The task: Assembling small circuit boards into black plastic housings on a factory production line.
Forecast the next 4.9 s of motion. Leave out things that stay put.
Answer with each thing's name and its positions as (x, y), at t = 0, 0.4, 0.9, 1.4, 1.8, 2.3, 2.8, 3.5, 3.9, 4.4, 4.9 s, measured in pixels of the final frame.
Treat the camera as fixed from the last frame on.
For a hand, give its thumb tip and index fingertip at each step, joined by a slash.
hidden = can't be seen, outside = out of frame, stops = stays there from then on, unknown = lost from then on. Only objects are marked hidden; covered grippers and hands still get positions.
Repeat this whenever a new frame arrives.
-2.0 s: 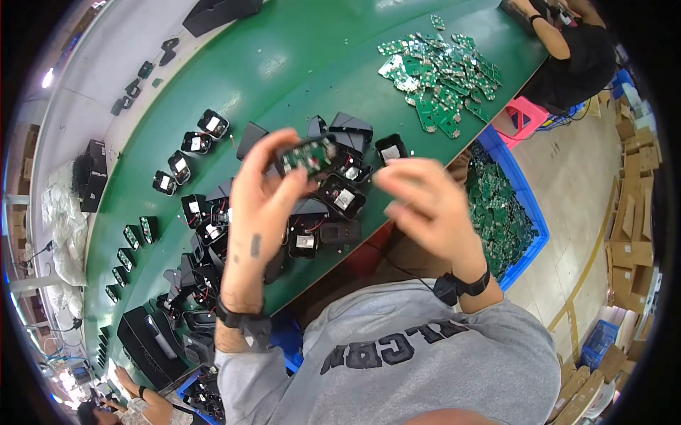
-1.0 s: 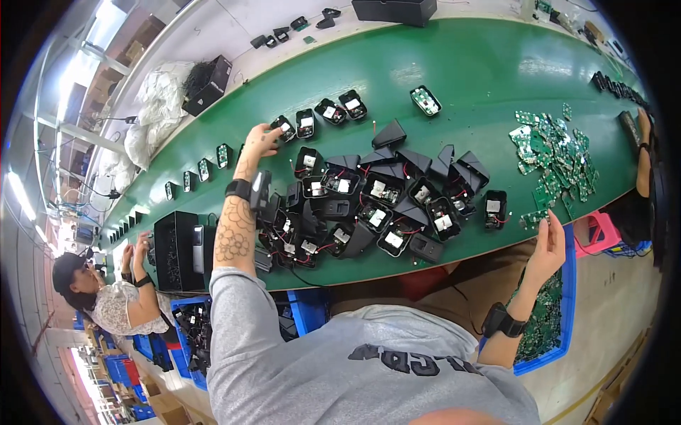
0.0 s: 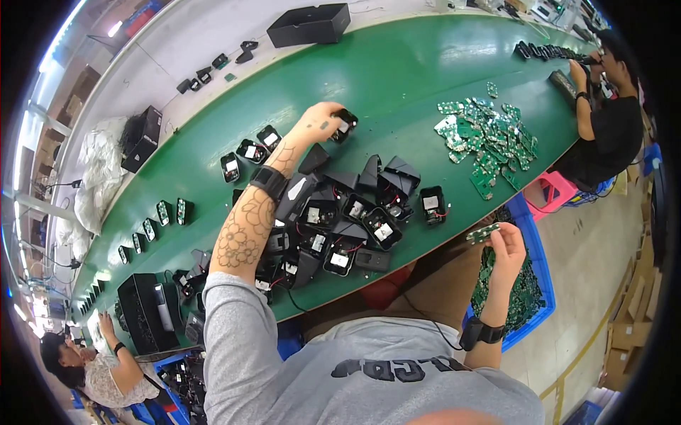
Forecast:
black plastic housing: (343, 125) (392, 222) (396, 258) (400, 250) (405, 256) (405, 252) (400, 238) (397, 242) (399, 248) stops
small green circuit board: (483, 234) (449, 236) (418, 253) (404, 252) (406, 260) (406, 256) (401, 242) (403, 247) (405, 256) (410, 261) (410, 257)
left hand: (342, 123)/(347, 117) (384, 213)/(393, 185) (388, 261)/(392, 222) (410, 272)/(397, 218) (409, 277)/(400, 220) (407, 268)/(401, 223) (413, 260)/(394, 222) (400, 259)/(395, 227) (401, 265)/(399, 233) (405, 269)/(404, 237) (406, 265)/(406, 234)
right hand: (493, 232)/(496, 224) (460, 223)/(458, 208) (425, 236)/(421, 225) (414, 242)/(412, 228) (409, 259)/(405, 228) (408, 253)/(406, 222) (413, 245)/(412, 238) (416, 257)/(424, 257) (419, 265)/(427, 265) (421, 271)/(427, 268) (424, 271)/(430, 269)

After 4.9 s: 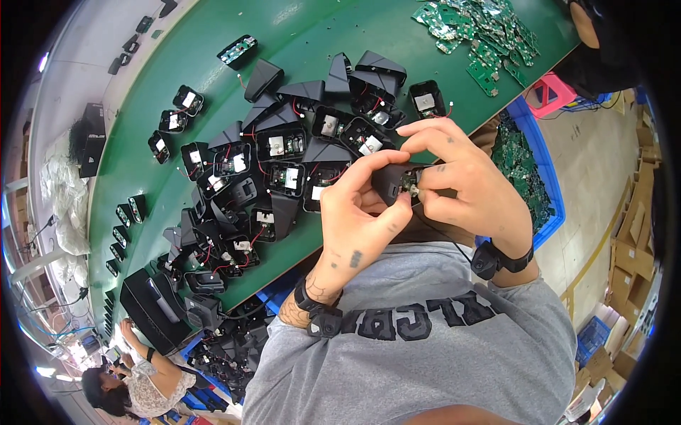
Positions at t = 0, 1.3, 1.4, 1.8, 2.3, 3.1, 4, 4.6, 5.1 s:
black plastic housing: (397, 184) (402, 183) (402, 183) (403, 185) (404, 187) (389, 182) (394, 174) (408, 172) (244, 18)
small green circuit board: (410, 184) (416, 184) (416, 184) hidden hidden (391, 182) (398, 177) (405, 171) (243, 17)
left hand: (406, 196)/(399, 154) (410, 198)/(394, 153) (411, 199)/(395, 153) (413, 201)/(398, 155) (413, 203)/(402, 163) (388, 190)/(386, 153) (401, 192)/(381, 140) (382, 161)/(391, 131) (238, 27)/(230, 17)
right hand: (430, 201)/(438, 197) (430, 195)/(436, 191) (430, 197)/(437, 192) (429, 198)/(439, 193) (425, 198)/(434, 194) (418, 193)/(418, 185) (411, 182)/(414, 171) (413, 167)/(428, 142) (500, 120)/(499, 115)

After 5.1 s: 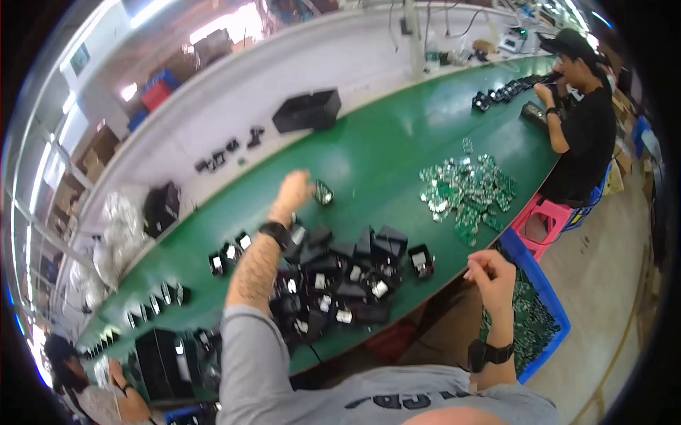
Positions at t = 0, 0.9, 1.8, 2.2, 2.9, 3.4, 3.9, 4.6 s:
black plastic housing: (217, 263) hidden hidden hidden (409, 308) (401, 336) (405, 299) (404, 306)
black plastic housing: (231, 253) hidden (313, 206) (335, 209) (378, 215) stops
black plastic housing: (244, 242) (251, 236) (329, 202) (415, 223) (381, 202) stops
small green circuit board: hidden hidden hidden hidden (435, 288) (414, 304) (449, 271) (413, 298)
left hand: (310, 185)/(305, 174) (250, 244)/(238, 240) (307, 218)/(304, 210) (395, 227)/(394, 219) (400, 317)/(410, 316) (388, 319)/(419, 323) (382, 289)/(397, 269) (403, 302)/(400, 279)
right hand: (475, 263)/(474, 259) (470, 274)/(468, 269) (469, 248)/(468, 246) (456, 237)/(464, 228) (444, 264)/(429, 279) (415, 281)/(407, 291) (456, 255)/(451, 256) (419, 274)/(419, 267)

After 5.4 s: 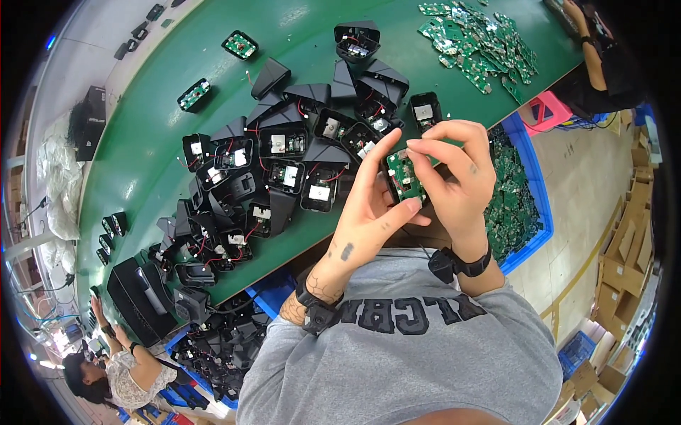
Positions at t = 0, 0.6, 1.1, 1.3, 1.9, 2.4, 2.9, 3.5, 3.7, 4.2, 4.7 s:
black plastic housing: (403, 177) (412, 184) (411, 187) (411, 190) (388, 172) (389, 186) (384, 181) (372, 182) (379, 188) (376, 187) (361, 166)
small green circuit board: (405, 176) (412, 183) (411, 186) (411, 191) (393, 172) (389, 184) (387, 182) (380, 182) (381, 188) (376, 187) (365, 168)
left hand: (417, 202)/(395, 132) (423, 209)/(395, 133) (424, 210)/(394, 135) (416, 210)/(404, 139) (407, 192)/(386, 139) (401, 197)/(373, 153) (387, 192)/(378, 157) (380, 195)/(371, 160) (377, 195)/(374, 161) (367, 189)/(375, 162) (366, 178)/(346, 142)
right hand: (417, 155)/(421, 141) (412, 177)/(410, 143) (405, 185)/(399, 151) (405, 191)/(399, 153) (398, 191)/(409, 162) (408, 181)/(412, 177) (407, 188)/(414, 183) (397, 191)/(407, 183) (396, 189)/(406, 179) (406, 194)/(404, 185) (387, 183)/(382, 166)

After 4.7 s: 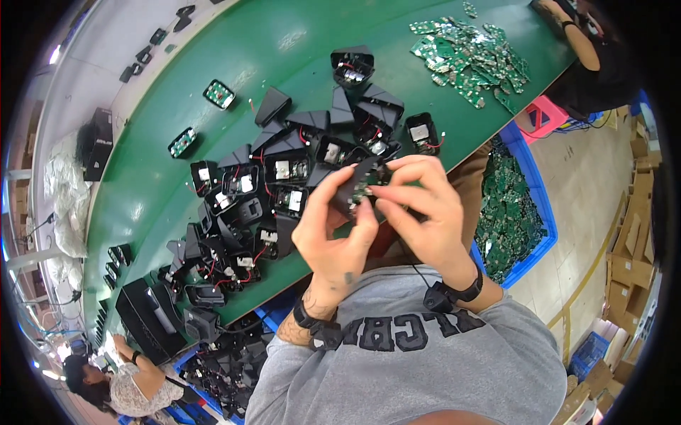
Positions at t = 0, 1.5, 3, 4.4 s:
black plastic housing: (360, 188) (244, 82) stops
black plastic housing: (352, 72) (331, 52) (371, 200) (385, 206)
small green circuit board: (364, 190) (244, 81) stops
small green circuit board: hidden (443, 105) (408, 199) (391, 210)
left hand: (365, 200)/(344, 167) (332, 68)/(309, 53) (387, 225)/(355, 167) (391, 222)/(382, 170)
right hand: (386, 203)/(379, 187) (456, 99)/(457, 89) (411, 229)/(431, 191) (405, 225)/(399, 177)

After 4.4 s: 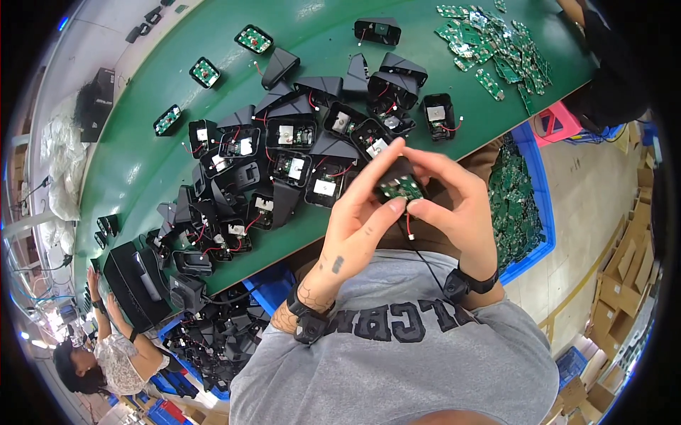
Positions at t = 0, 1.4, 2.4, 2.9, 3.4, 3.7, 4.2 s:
black plastic housing: (398, 184) (390, 182) (387, 192) (390, 195) (389, 195) (392, 198) (403, 199)
small green circuit board: (401, 189) (388, 181) (392, 193) (402, 202) (401, 199) (405, 199) (413, 204)
left hand: (400, 202)/(397, 145) (397, 191)/(381, 152) (387, 205)/(369, 169) (394, 212)/(381, 178) (399, 211)/(380, 176) (403, 214)/(387, 178) (409, 214)/(391, 177)
right hand: (413, 208)/(413, 156) (401, 199)/(404, 195) (418, 205)/(418, 198) (418, 207)/(424, 201) (412, 208)/(423, 197) (414, 211)/(423, 197) (422, 214)/(429, 202)

